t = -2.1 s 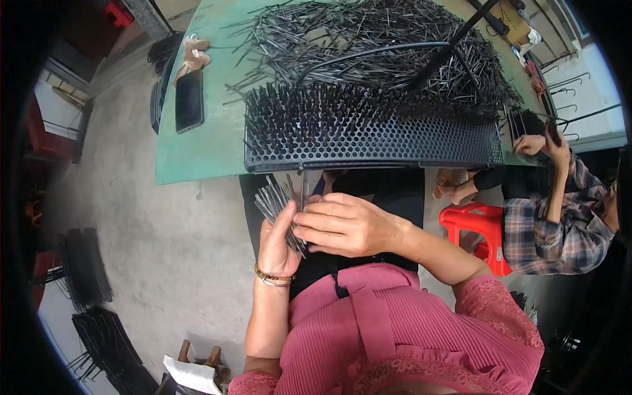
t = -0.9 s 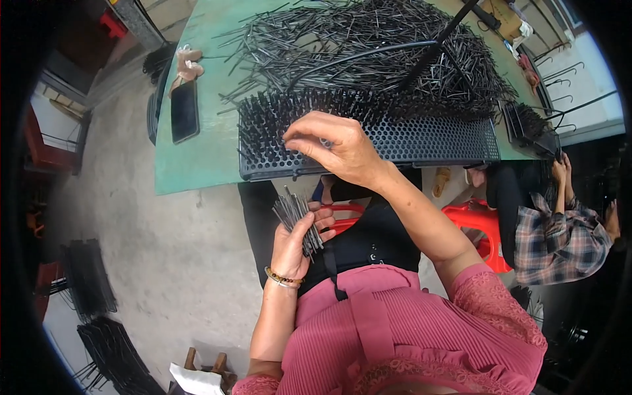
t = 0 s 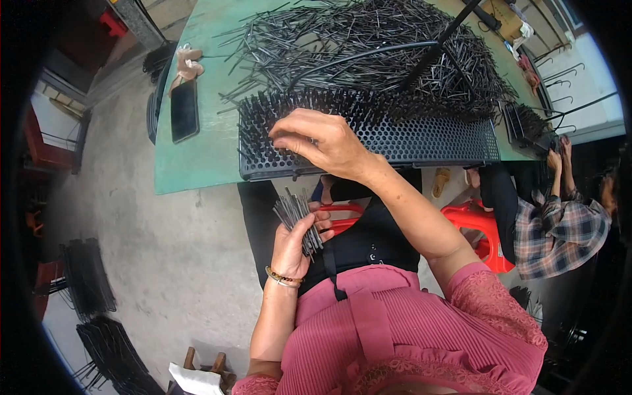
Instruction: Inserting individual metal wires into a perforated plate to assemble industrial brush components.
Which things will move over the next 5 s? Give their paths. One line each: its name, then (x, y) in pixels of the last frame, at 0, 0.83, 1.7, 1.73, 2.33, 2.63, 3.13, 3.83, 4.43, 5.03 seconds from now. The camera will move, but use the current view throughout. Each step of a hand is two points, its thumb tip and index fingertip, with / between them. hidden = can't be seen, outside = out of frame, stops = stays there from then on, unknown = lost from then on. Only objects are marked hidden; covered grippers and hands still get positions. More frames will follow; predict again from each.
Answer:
bundle of thin metal wires: (297, 219) (297, 220) (299, 219) (298, 219) (306, 212) (311, 214) (314, 217) (320, 211) (328, 211) (331, 213)
small pinch of metal wires: hidden hidden hidden hidden hidden hidden hidden (339, 191) (345, 126) (338, 129)
left hand: (310, 215)/(316, 206) (310, 216)/(317, 207) (313, 215)/(320, 203) (311, 214)/(318, 202) (322, 205)/(329, 195) (327, 211)/(334, 200) (329, 214)/(337, 205) (341, 208)/(348, 197) (347, 208)/(353, 201) (349, 212)/(356, 200)
right hand: (280, 146)/(280, 134) (284, 140)/(282, 128) (307, 162)/(304, 152) (312, 166)/(308, 156) (339, 138)/(336, 126) (321, 132)/(322, 120) (310, 158)/(306, 148) (343, 171)/(337, 172) (355, 120)/(350, 113) (349, 127)/(344, 119)

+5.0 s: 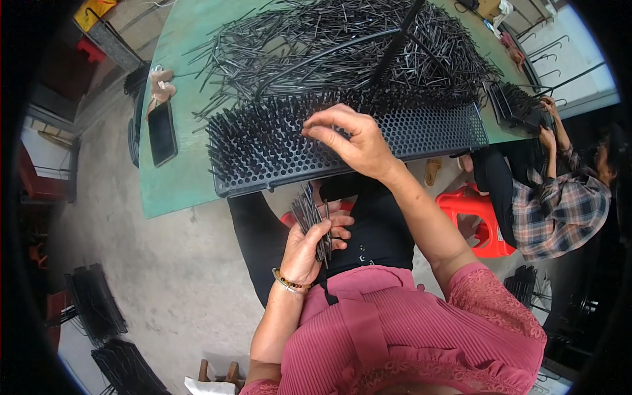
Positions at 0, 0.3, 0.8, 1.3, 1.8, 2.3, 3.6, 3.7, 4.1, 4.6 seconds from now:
bundle of thin metal wires: (311, 221) (311, 221) (310, 220) (298, 218) (308, 227) (295, 223) (303, 224) (303, 224) (303, 225) (293, 222)
small pinch of metal wires: hidden hidden hidden hidden (308, 208) (312, 154) (291, 143) hidden hidden hidden
left hand: (328, 218)/(336, 205) (328, 220)/(336, 208) (324, 216)/(334, 204) (312, 211)/(324, 198) (320, 226)/(338, 216) (306, 211)/(320, 203) (316, 221)/(326, 208) (316, 222)/(327, 209) (317, 222)/(327, 209) (308, 217)/(319, 202)
right hand: (317, 133)/(310, 125) (311, 146)/(309, 135) (310, 139)/(313, 133) (310, 193)/(312, 184) (309, 201)/(305, 203) (321, 134)/(315, 127) (298, 147)/(295, 132) (297, 150)/(292, 135) (298, 150)/(292, 137) (306, 169)/(303, 155)

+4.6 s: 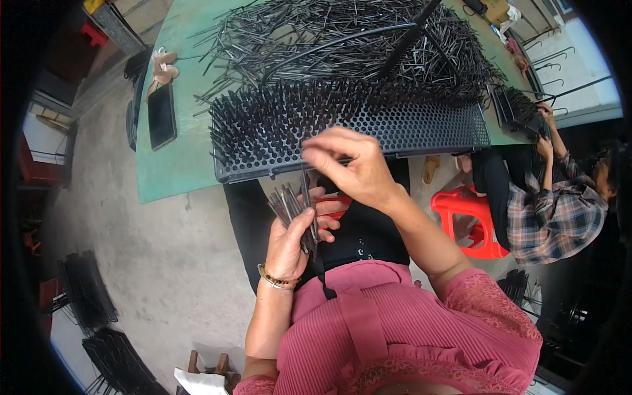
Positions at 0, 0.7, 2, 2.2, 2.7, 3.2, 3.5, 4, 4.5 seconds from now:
bundle of thin metal wires: (294, 211) (304, 214) (314, 221) (315, 222) (318, 223) (314, 217) (315, 216) (308, 219) (313, 212)
left hand: (311, 207)/(322, 192) (321, 212)/(326, 195) (332, 222)/(340, 209) (333, 223)/(341, 211) (335, 222)/(345, 213) (333, 217)/(343, 207) (334, 214)/(343, 206) (320, 211)/(331, 202) (329, 210)/(337, 200)
right hand: (312, 157)/(310, 143) (316, 123)/(315, 114) (304, 141)/(305, 131) (304, 143)/(306, 133) (303, 145)/(306, 135) (304, 145)/(303, 127) (303, 151)/(301, 139) (317, 151)/(316, 142) (329, 179)/(332, 177)

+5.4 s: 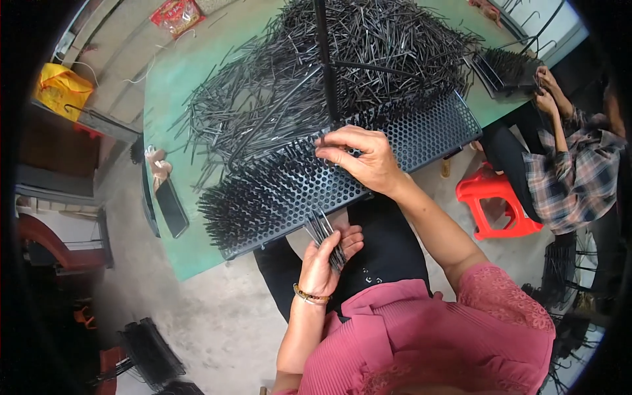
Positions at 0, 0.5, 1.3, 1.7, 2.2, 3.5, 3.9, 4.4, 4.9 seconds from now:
small pinch of metal wires: hidden hidden hidden hidden hidden (321, 223) (328, 230) (311, 175) (303, 175)
left hand: (336, 232)/(347, 225) (337, 235)/(351, 226) (340, 236)/(353, 224) (338, 234)/(352, 224) (340, 236)/(354, 226) (330, 234)/(341, 216) (325, 232)/(344, 221) (323, 231)/(337, 221) (331, 239)/(336, 229)
right hand: (326, 153)/(323, 142) (318, 170)/(318, 160) (316, 175)/(313, 164) (320, 177)/(313, 164) (316, 174)/(306, 162) (324, 211)/(325, 210) (320, 216)/(322, 213) (313, 158)/(311, 152) (303, 168)/(304, 159)

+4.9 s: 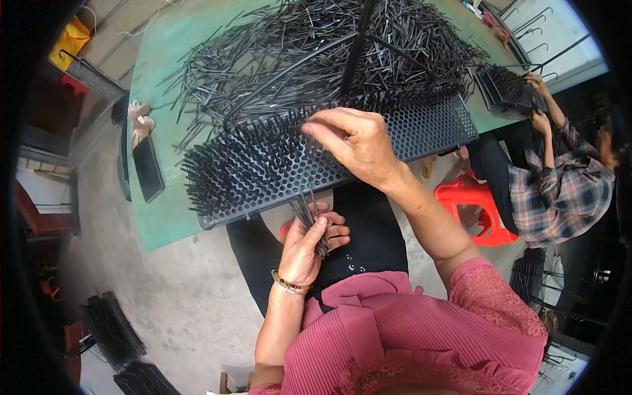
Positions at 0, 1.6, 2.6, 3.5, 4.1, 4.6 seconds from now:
right hand: (310, 134)/(311, 125) (313, 195)/(312, 188) (337, 125)/(334, 114) (327, 148)/(327, 139) (324, 143)/(325, 133) (322, 144)/(323, 131)

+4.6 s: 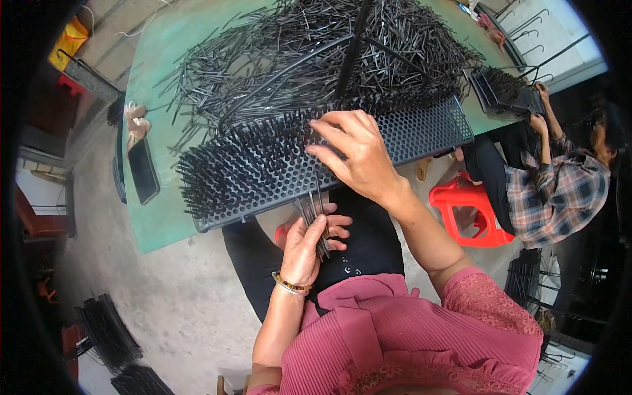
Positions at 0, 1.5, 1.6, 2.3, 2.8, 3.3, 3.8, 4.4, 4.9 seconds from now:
left hand: (321, 215)/(333, 207) (321, 234)/(326, 212) (322, 235)/(327, 212) (310, 220)/(324, 210) (316, 224)/(329, 215) (311, 220)/(327, 213) (316, 222)/(335, 211) (318, 214)/(330, 205) (321, 219)/(331, 209)
right hand: (318, 145)/(319, 133) (297, 157)/(296, 142) (298, 154)/(297, 134) (304, 154)/(300, 131) (305, 159)/(301, 144) (300, 162)/(293, 147) (319, 204)/(318, 203) (320, 137)/(321, 129) (307, 154)/(310, 145)

